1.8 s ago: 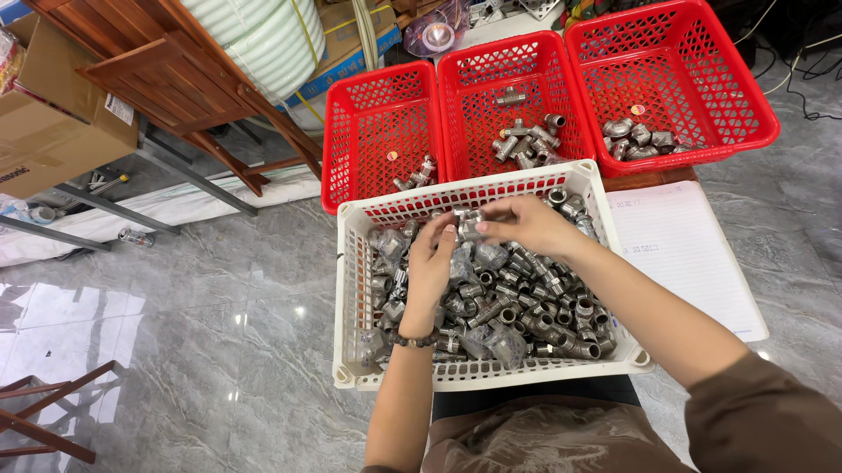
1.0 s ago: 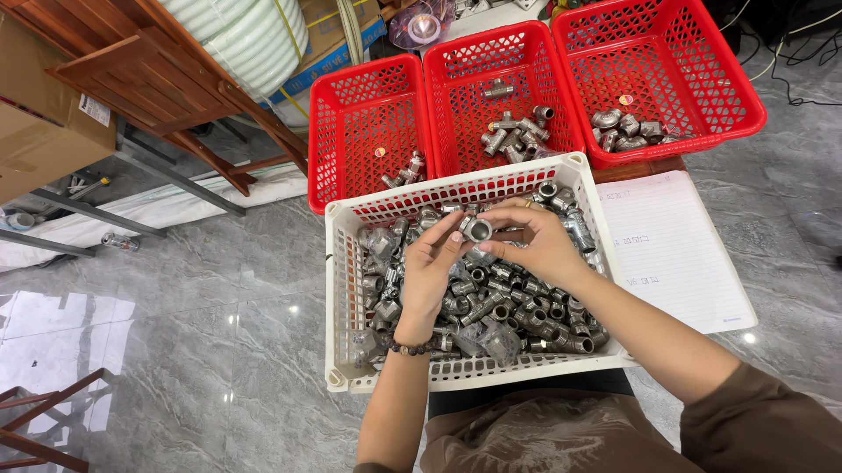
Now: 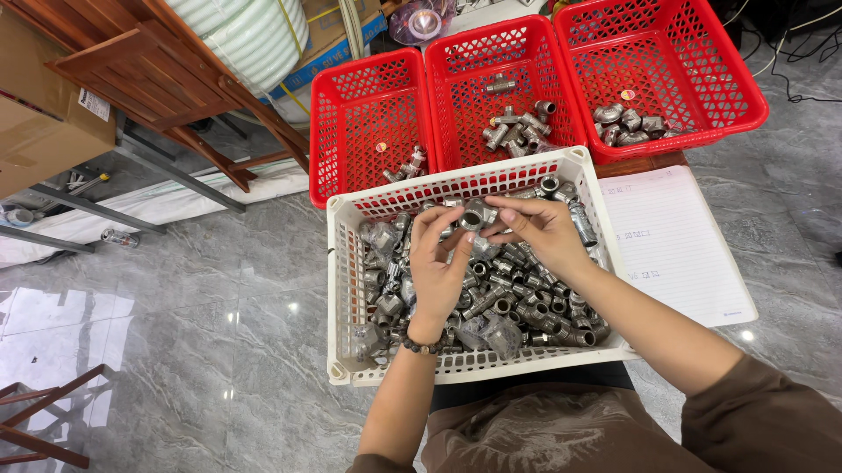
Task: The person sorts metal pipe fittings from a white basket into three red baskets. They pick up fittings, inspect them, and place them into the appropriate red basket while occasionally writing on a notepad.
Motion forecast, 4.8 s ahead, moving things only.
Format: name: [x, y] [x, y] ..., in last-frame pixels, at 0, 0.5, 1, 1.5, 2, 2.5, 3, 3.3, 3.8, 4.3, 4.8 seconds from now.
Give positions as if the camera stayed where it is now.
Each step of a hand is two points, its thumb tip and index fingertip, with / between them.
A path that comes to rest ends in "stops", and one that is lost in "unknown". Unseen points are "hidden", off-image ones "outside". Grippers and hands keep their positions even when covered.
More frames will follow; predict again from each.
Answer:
chunky metal elbow fitting: [478, 215] [477, 213] [477, 218] [475, 219] [486, 216] [622, 112] [626, 120] hidden hidden hidden hidden
blue ballpoint pen: hidden hidden hidden hidden hidden hidden hidden hidden [600, 245] [700, 289] [729, 298]
left hand: [467, 233]/[458, 210] [467, 227]/[463, 209] [464, 230]/[458, 203] [466, 234]/[457, 209] [478, 238]/[472, 220] [455, 229]/[453, 217] stops
right hand: [495, 215]/[483, 199] [489, 222]/[491, 196] [484, 234]/[486, 211] [488, 230]/[488, 210] [489, 229]/[490, 203] [605, 120]/[624, 110] [600, 157]/[600, 143] [573, 248]/[576, 229] [593, 272]/[592, 259] [680, 241]/[685, 245] [657, 262]/[664, 269]

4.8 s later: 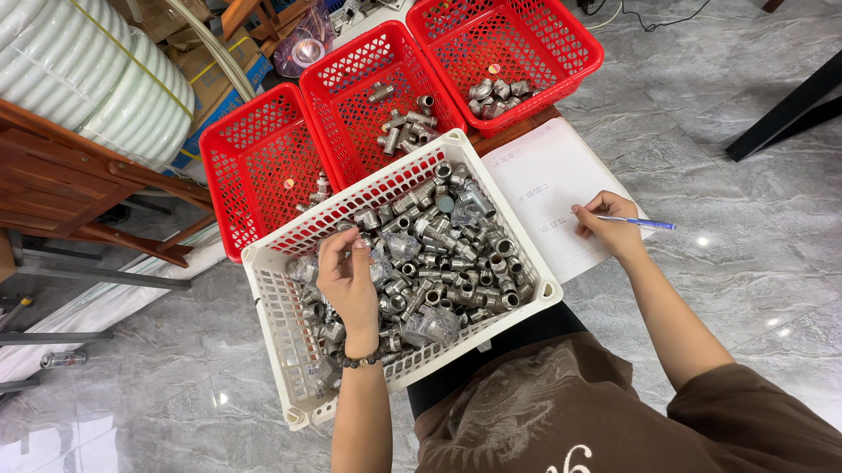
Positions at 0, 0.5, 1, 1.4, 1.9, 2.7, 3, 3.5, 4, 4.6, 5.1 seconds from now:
blue ballpoint pen: [634, 221] [623, 216] [620, 215] [573, 233] hidden hidden hidden hidden hidden hidden hidden
metal hose barb fitting: hidden hidden hidden hidden hidden hidden [412, 228] [392, 234] [402, 233] [402, 249] [406, 239]
left hand: [358, 241]/[359, 232] [356, 241]/[357, 231] [354, 241]/[354, 230] [388, 242]/[393, 230] [445, 265]/[445, 264] [430, 260]/[429, 254] [404, 243]/[402, 232] [388, 249]/[364, 238] [393, 249]/[380, 231] [405, 250]/[397, 231] [396, 248]/[385, 230]
right hand: [569, 209]/[577, 213] [562, 213]/[569, 218] [560, 222]/[567, 224] [541, 213]/[539, 201] [534, 218]/[523, 212] [487, 199]/[478, 194] [428, 239]/[417, 215] [406, 242]/[396, 217] [419, 242]/[412, 216] [402, 259]/[395, 240] [410, 252]/[404, 231]

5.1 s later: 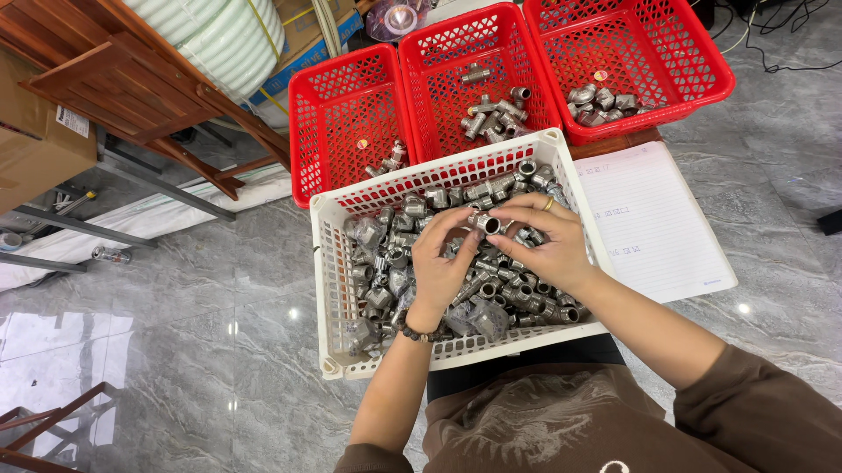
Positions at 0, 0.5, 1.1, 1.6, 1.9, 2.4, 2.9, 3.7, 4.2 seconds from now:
metal hose barb fitting: [488, 223] [482, 220] [481, 233] [491, 229] [493, 225] [484, 220] [491, 219] [546, 148] [616, 96]
left hand: [473, 230]/[468, 210] [473, 233]/[467, 210] [486, 239]/[477, 220] [493, 244]/[489, 233] [488, 240]/[488, 235] [470, 232]/[467, 211] [474, 231]/[478, 214] [455, 218]/[469, 206] [451, 210]/[460, 199]
right hand: [489, 237]/[491, 215] [495, 233]/[495, 209] [486, 239]/[483, 216] [499, 231]/[492, 210] [497, 224]/[497, 208] [497, 227]/[501, 204] [497, 227]/[504, 204] [533, 157]/[544, 138] [600, 108]/[636, 91]

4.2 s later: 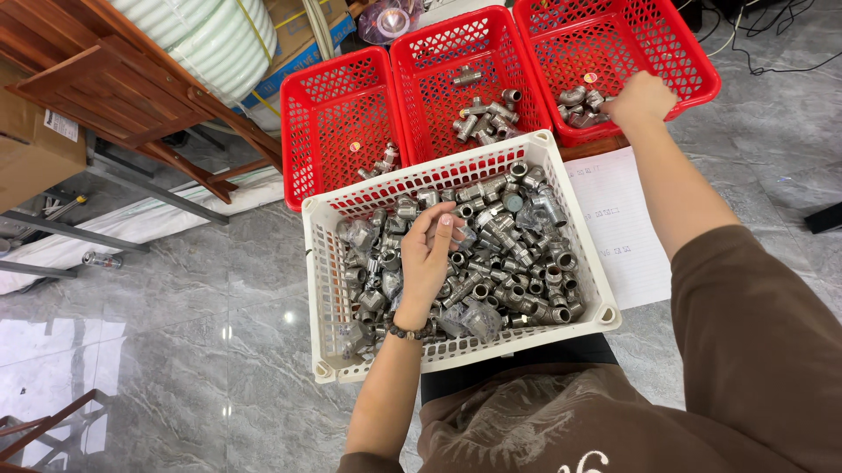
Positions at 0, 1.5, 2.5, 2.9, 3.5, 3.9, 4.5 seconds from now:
blue ballpoint pen: hidden hidden [699, 269] [684, 260] [691, 257] [596, 244] hidden
left hand: [446, 219]/[454, 207] [491, 250]/[495, 245] [491, 247]/[495, 244] [490, 247]/[494, 245] [488, 246]/[492, 244] [469, 238]/[472, 235] [485, 273]/[484, 265]
right hand: [593, 114]/[629, 96] [585, 244]/[586, 234] [634, 236]/[640, 246] [628, 241]/[633, 249] [633, 227]/[638, 234] [588, 234]/[583, 223] [606, 192]/[598, 183]

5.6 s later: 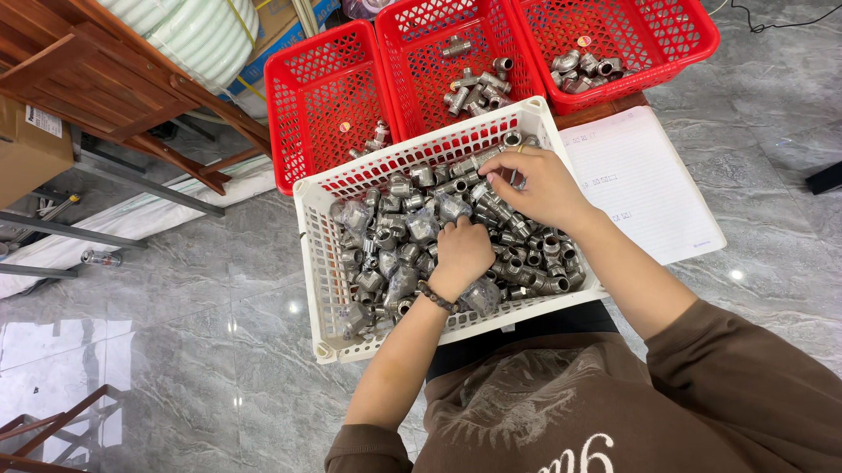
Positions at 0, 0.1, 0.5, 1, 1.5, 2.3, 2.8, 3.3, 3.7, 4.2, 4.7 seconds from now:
metal hose barb fitting: hidden hidden hidden [464, 186] [462, 184] [460, 191] [448, 191] [437, 197] [441, 201] [440, 186] [442, 191]
left hand: [481, 246]/[474, 242] [481, 246]/[476, 244] [476, 240]/[477, 234] [458, 203]/[453, 184] [457, 205]/[448, 186] [460, 210]/[457, 186] [444, 204]/[442, 188] [455, 212]/[438, 191] [463, 214]/[445, 195] [454, 211]/[444, 195] [456, 209]/[446, 190]
right hand: [489, 176]/[482, 177] [491, 177]/[483, 176] [492, 177]/[484, 174] [479, 185]/[469, 173] [479, 199]/[477, 161] [466, 213]/[466, 191] [466, 211]/[468, 209] [461, 212]/[465, 209] [460, 213]/[467, 202] [471, 196]/[470, 192] [472, 194]/[465, 184]

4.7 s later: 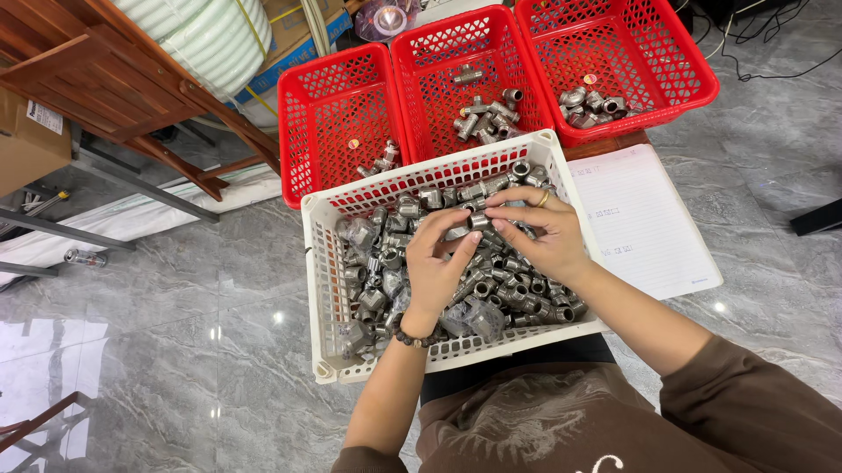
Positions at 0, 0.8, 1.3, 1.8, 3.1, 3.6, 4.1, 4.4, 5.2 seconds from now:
metal hose barb fitting: [479, 221] [482, 215] [584, 64] [603, 79] [629, 75] stops
metal barbed tee fitting: hidden hidden hidden hidden hidden [515, 245] [488, 219] stops
left hand: [474, 234]/[465, 214] [457, 219]/[462, 219] [445, 218]/[458, 220] [443, 210]/[452, 208] [495, 270]/[488, 261] [491, 245]/[490, 236] [475, 225]/[475, 208] [478, 230]/[470, 210] [476, 235]/[466, 218]
right hand: [491, 221]/[486, 211] [483, 230]/[480, 204] [577, 64]/[587, 72] [603, 79]/[630, 76] [515, 268]/[517, 242] [520, 256]/[518, 242] [495, 236]/[499, 214] [502, 228]/[503, 202] [507, 230]/[505, 207]

